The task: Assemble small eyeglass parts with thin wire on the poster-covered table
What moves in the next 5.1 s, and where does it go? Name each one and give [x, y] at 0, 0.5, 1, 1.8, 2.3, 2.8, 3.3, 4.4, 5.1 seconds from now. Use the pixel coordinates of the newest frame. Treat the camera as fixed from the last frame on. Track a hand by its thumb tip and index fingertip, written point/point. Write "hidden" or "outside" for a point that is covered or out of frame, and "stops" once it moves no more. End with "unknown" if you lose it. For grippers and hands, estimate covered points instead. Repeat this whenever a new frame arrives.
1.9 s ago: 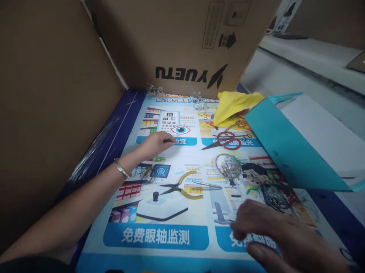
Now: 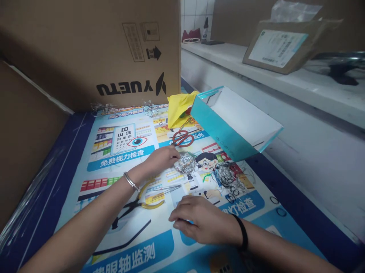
left hand: [176, 158]/[179, 161] [177, 150]/[177, 153] [175, 148]/[175, 152] [174, 159]/[177, 160] [149, 193]/[149, 197] [143, 197]/[145, 200] [144, 196]/[148, 198] [174, 160]/[177, 162] [142, 174]/[143, 175]
right hand: [176, 225]/[170, 226] [177, 226]/[172, 226] [177, 224]/[172, 224] [190, 181]/[187, 182] [176, 190]/[174, 192] [179, 181]/[181, 184] [166, 178]/[169, 180] [182, 156]/[185, 160] [164, 186]/[169, 189]

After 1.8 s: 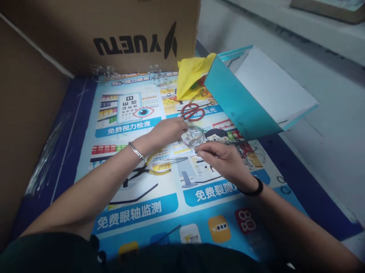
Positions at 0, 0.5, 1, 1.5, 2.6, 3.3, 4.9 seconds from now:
left hand: [183, 131]/[185, 133] [155, 161]/[156, 164] [150, 163]/[152, 166] [151, 163]/[155, 165] [182, 132]/[184, 135] [149, 141]/[150, 144] [147, 143]/[148, 144]
right hand: [200, 152]/[196, 153] [183, 159]/[180, 162] [186, 152]/[188, 156] [173, 149]/[176, 151] [191, 129]/[193, 133] [171, 156]/[176, 158] [186, 128]/[188, 131]

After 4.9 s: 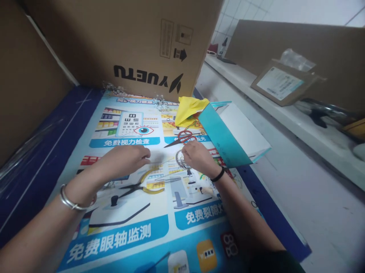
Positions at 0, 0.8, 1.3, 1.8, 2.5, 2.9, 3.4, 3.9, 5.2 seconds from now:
left hand: [150, 160]/[148, 161] [141, 158]/[137, 161] [117, 148]/[118, 145] unknown
right hand: [184, 152]/[184, 154] [172, 162]/[170, 163] [169, 175]/[171, 178] [165, 172]/[167, 173] [166, 185]/[168, 188] [173, 182]/[174, 184] [197, 157]/[189, 150] [184, 178]/[179, 152] [187, 174]/[182, 157]

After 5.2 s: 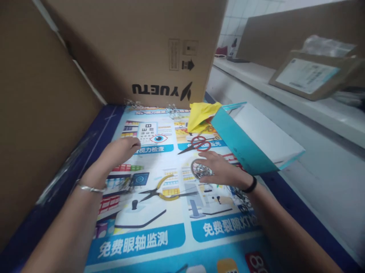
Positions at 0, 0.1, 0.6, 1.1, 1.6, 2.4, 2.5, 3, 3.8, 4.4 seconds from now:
thin straight wire: hidden hidden hidden hidden hidden [204, 151] [205, 152] [189, 162] stops
left hand: [140, 148]/[140, 150] [135, 147]/[135, 150] [143, 142]/[144, 144] [149, 144]/[150, 145] [145, 145]/[146, 147] [196, 165]/[199, 166] [199, 169]/[202, 160] [189, 163]/[188, 167] stops
right hand: [201, 181]/[195, 164] [201, 174]/[196, 161] [207, 168]/[205, 160] [208, 168]/[205, 162] [210, 167]/[207, 162] [212, 149]/[208, 155] [213, 148]/[209, 154] [204, 168]/[197, 160] [203, 176]/[197, 165] [202, 174]/[199, 165]

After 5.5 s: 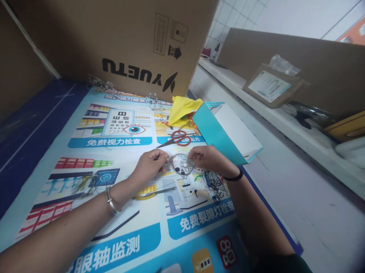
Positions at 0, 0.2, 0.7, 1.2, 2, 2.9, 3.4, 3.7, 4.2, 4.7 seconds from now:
tangled clump of small silver parts: [189, 165] [190, 164] [194, 164] [208, 169] [198, 206] [207, 216] stops
right hand: [197, 160]/[190, 160] [198, 160]/[192, 160] [197, 159]/[194, 158] [209, 161]/[207, 157] [208, 204]/[203, 205] [198, 180]/[186, 183] [195, 191]/[187, 195] [198, 174]/[196, 179] [186, 162]/[188, 161] [186, 160]/[185, 158]

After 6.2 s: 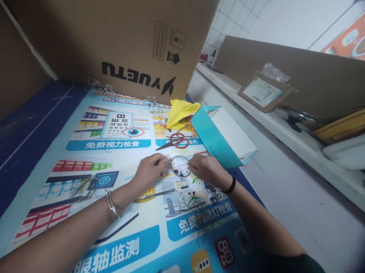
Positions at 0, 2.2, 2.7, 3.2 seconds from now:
thin straight wire: [171, 160] [172, 162] [177, 166] [173, 168]
left hand: [167, 161]/[167, 165] [173, 161]/[168, 154] [173, 163]/[170, 168] [171, 166]/[168, 168]
right hand: [191, 167]/[194, 170] [191, 167]/[178, 179] [191, 164]/[178, 174] [177, 172]/[173, 173]

